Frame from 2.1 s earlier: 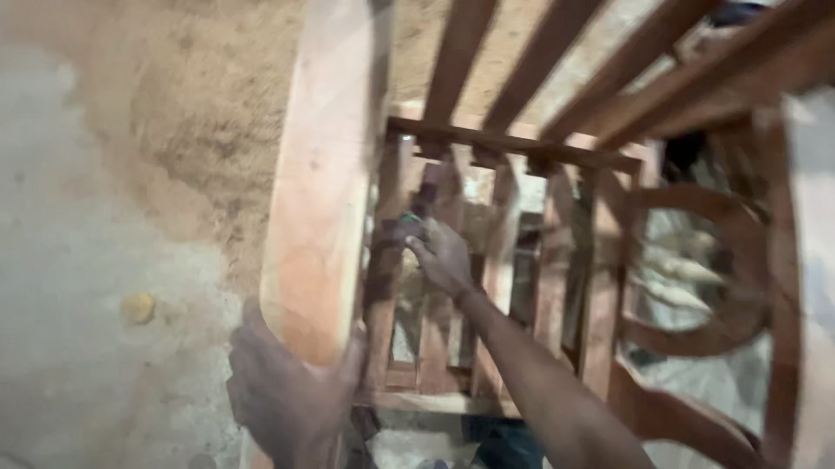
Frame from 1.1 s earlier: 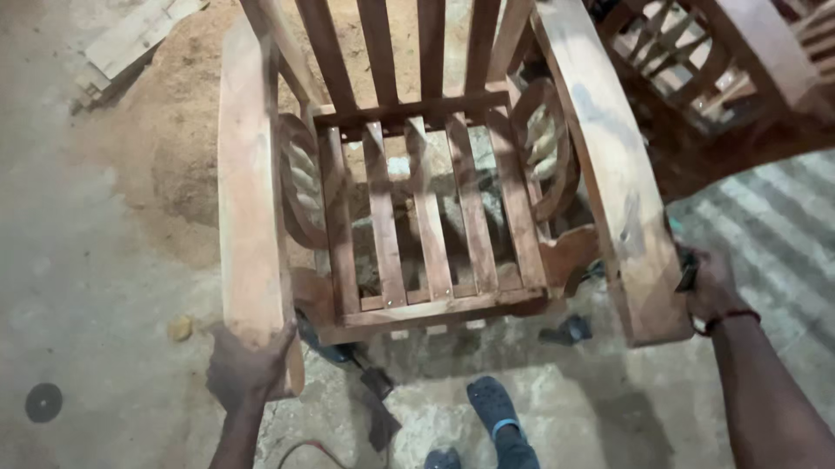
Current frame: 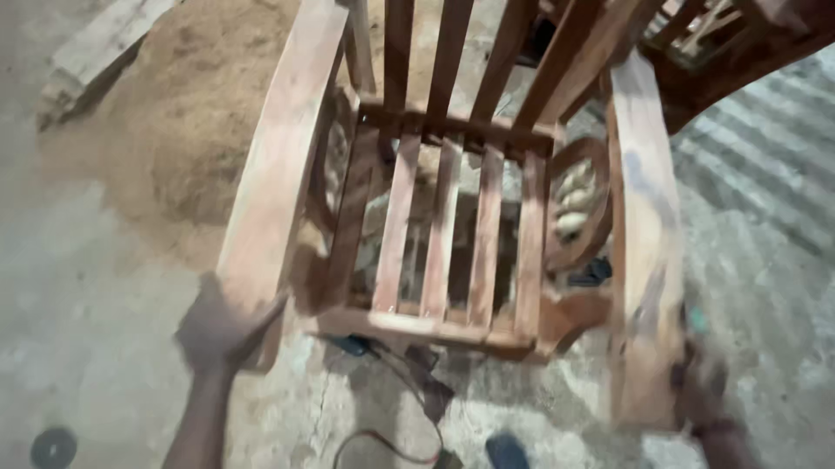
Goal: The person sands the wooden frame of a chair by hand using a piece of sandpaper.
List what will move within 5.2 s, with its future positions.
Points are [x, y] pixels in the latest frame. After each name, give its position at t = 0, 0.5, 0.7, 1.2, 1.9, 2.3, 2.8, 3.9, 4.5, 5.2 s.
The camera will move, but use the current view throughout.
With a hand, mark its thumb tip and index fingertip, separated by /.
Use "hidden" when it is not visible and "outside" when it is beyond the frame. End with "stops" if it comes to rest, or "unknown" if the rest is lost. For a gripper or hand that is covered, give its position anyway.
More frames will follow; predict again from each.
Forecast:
wooden armchair with white spindles: [450, 195] [479, 180] [480, 193] [462, 184] [477, 125] [515, 103] [503, 115] [559, 85] [612, 141] [717, 166]
green sandpaper piece: [695, 319] [714, 342] [694, 345] [700, 362] [720, 371] [723, 372] [715, 382] [567, 266] outside outside
maroon sandpaper square: [682, 319] [695, 340] [678, 340] [685, 358] [688, 360] [690, 361] [683, 374] [531, 245] outside hidden
left hand: [284, 297]/[221, 291] [286, 292]/[228, 278] [278, 294]/[220, 279] [257, 282]/[204, 263] [274, 238]/[228, 213] [376, 210]/[343, 188] [409, 214]/[390, 201] [468, 221]/[452, 225] [431, 253]/[409, 254] [542, 264]/[517, 269]
right hand: [693, 335]/[671, 341] [691, 359]/[688, 346] [674, 362]/[667, 379] [685, 365]/[670, 367] [677, 369]/[686, 394] [683, 363]/[688, 389] [676, 374]/[679, 401] [545, 257]/[538, 259] [821, 399]/[813, 430] outside

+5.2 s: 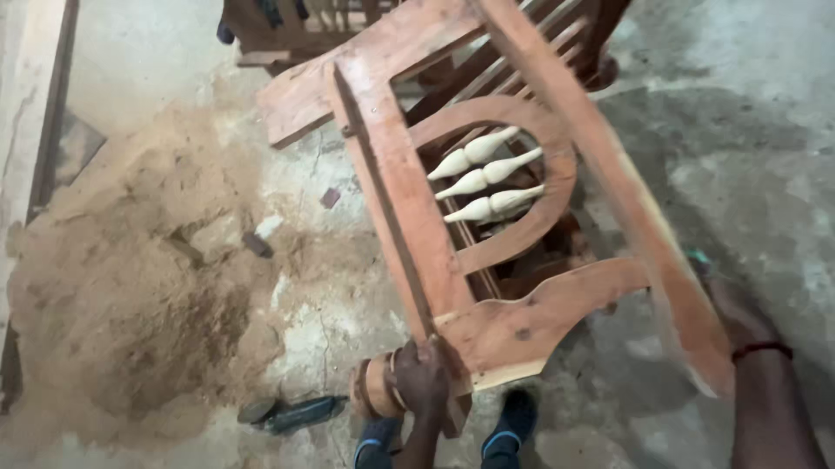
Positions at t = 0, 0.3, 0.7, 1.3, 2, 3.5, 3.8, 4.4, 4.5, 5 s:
wooden armchair with white spindles: [496, 195] [508, 191] [517, 190] [552, 179] [547, 165] [553, 144] stops
green sandpaper piece: [699, 259] [712, 256] [725, 252] [751, 226] [782, 193] [553, 197] [572, 195] [636, 170] [611, 185] [531, 282]
maroon sandpaper square: hidden hidden hidden hidden [748, 201] [520, 206] [529, 191] hidden hidden hidden
small folded dark sandpaper strip: hidden hidden hidden hidden hidden hidden hidden [499, 187] [494, 191] [480, 202]
left hand: [435, 338]/[420, 344] [457, 337]/[438, 341] [473, 336]/[453, 339] [520, 317]/[493, 319] [518, 319]/[491, 324] [531, 201]/[532, 211] [538, 188]/[537, 192] [505, 193]/[495, 195] [502, 196]/[491, 202] [489, 198]/[485, 213]
right hand: [696, 274]/[692, 287] [703, 265]/[696, 277] [723, 259]/[717, 269] [736, 237]/[727, 248] [758, 212]/[766, 226] [549, 213]/[533, 212] [564, 201]/[551, 207] [644, 157]/[638, 182] [628, 175]/[611, 195] [532, 279]/[560, 312]

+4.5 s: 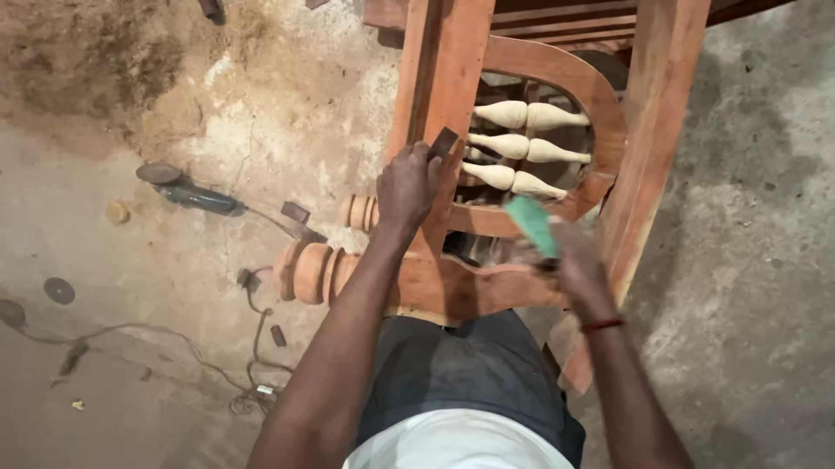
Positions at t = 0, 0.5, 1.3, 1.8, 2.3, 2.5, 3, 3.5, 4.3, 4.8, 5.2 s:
wooden armchair with white spindles: [515, 150] [515, 150] [515, 150] [515, 150] [526, 125] [526, 112] [519, 104] [515, 113] [515, 131] [511, 127] [512, 135]
green sandpaper piece: [532, 225] [408, 253] [407, 245] stops
maroon sandpaper square: hidden hidden [535, 221] [538, 207] [511, 210] [489, 199] hidden hidden [431, 164] [438, 185] [438, 185]
small folded dark sandpaper strip: [442, 143] [413, 150] [412, 169] [412, 169] [412, 169] hidden hidden hidden hidden [517, 148] [447, 228]
left hand: [437, 160]/[425, 157] [412, 161]/[405, 170] [464, 245]/[448, 198] [436, 254]/[447, 212] [437, 236]/[443, 198] [421, 160]/[396, 115] [419, 114]/[403, 65] [417, 106]/[404, 57] [411, 95]/[407, 60] [412, 91]/[404, 53] [416, 98]/[408, 58]
right hand: [557, 223]/[537, 224] [416, 248]/[420, 287] [549, 224]/[540, 219] [549, 214]/[547, 209] [505, 217]/[502, 199] [501, 219]/[490, 193] [478, 234]/[477, 200] [481, 215]/[477, 196] [419, 165]/[433, 155] [521, 159]/[525, 152] [469, 226]/[473, 201]

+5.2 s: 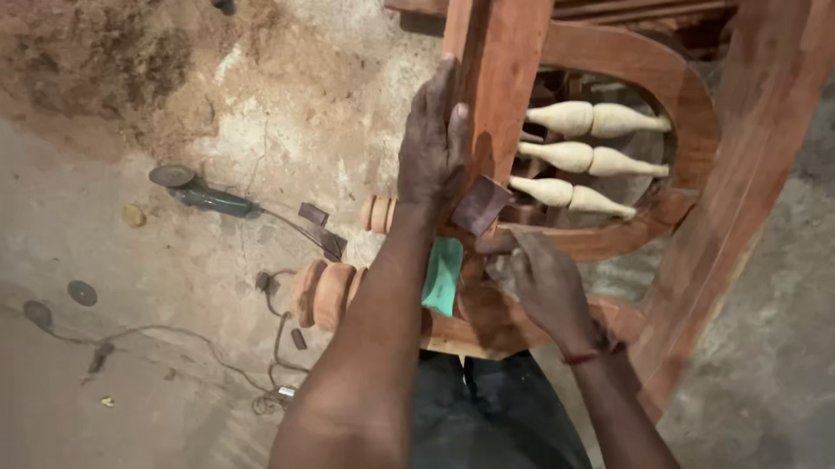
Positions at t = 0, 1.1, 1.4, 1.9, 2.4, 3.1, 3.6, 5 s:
small folded dark sandpaper strip: [491, 255] [547, 205] [526, 217] [506, 239] [511, 231] [523, 197] [518, 234] [542, 231]
left hand: [460, 106]/[450, 55] [469, 108]/[450, 56] [471, 102]/[454, 49] [465, 105]/[445, 51] [473, 101]/[455, 54] [471, 110]/[452, 55] [494, 122]/[456, 48] [498, 119]/[456, 45]
right hand: [517, 254]/[522, 223] [563, 226]/[557, 209] [535, 246]/[541, 218] [504, 269]/[512, 231] [505, 247]/[512, 225] [509, 220]/[524, 185] [516, 246]/[526, 223] [532, 256]/[552, 219]

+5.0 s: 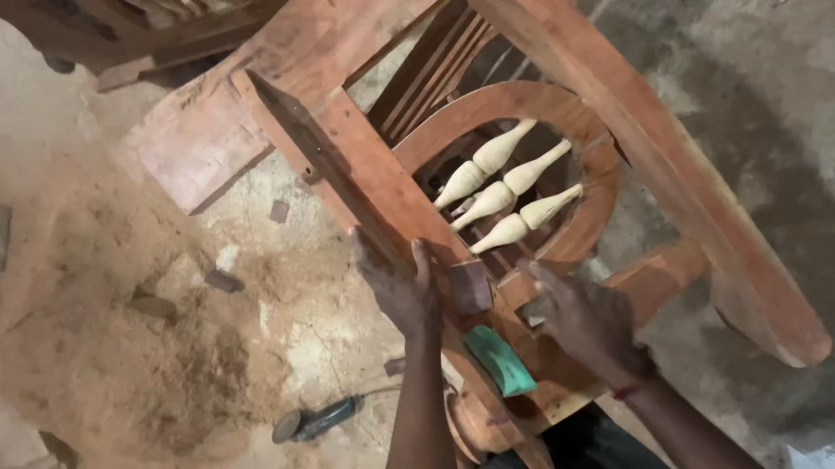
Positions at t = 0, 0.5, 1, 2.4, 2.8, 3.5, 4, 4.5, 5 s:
wooden armchair with white spindles: [496, 182] [498, 189] [496, 186] [474, 163] [481, 170] [493, 190] [499, 189] [495, 183] [501, 193]
small folded dark sandpaper strip: [528, 271] [544, 250] [544, 243] [578, 246] [580, 242] [582, 247] [579, 221] [599, 222] [590, 246]
left hand: [421, 235]/[355, 224] [417, 245]/[354, 232] [423, 247]/[357, 235] [434, 247]/[351, 240] [443, 249]/[362, 241] [443, 249]/[359, 240] [445, 247]/[364, 238] [442, 241]/[359, 231] [438, 240]/[356, 231]
right hand: [540, 295]/[526, 257] [549, 268]/[546, 245] [556, 274]/[544, 241] [584, 252]/[567, 236] [576, 248]/[576, 235] [590, 244]/[581, 234] [584, 232]/[587, 224] [617, 231]/[620, 221] [604, 240]/[612, 233]

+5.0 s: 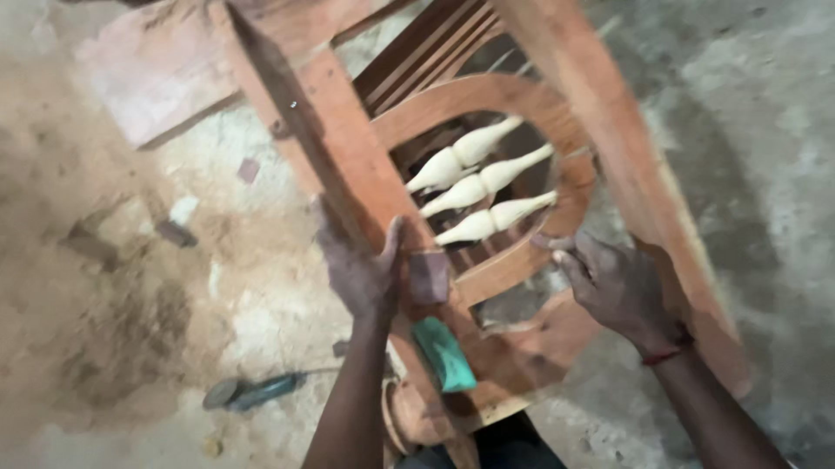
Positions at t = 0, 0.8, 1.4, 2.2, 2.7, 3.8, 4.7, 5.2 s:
wooden armchair with white spindles: [470, 176] [462, 170] [471, 178] [472, 191] [478, 161] [467, 168] [450, 180] [452, 188]
small folded dark sandpaper strip: [548, 245] [519, 248] [519, 263] [493, 267] [482, 283] [459, 280] [484, 278] [562, 261]
right hand: [562, 241]/[571, 234] [525, 245]/[537, 246] [516, 253]/[526, 247] [487, 267]/[501, 272] [476, 294]/[478, 291] [461, 286]/[459, 264] [490, 286]/[483, 263] [542, 264]/[551, 268]

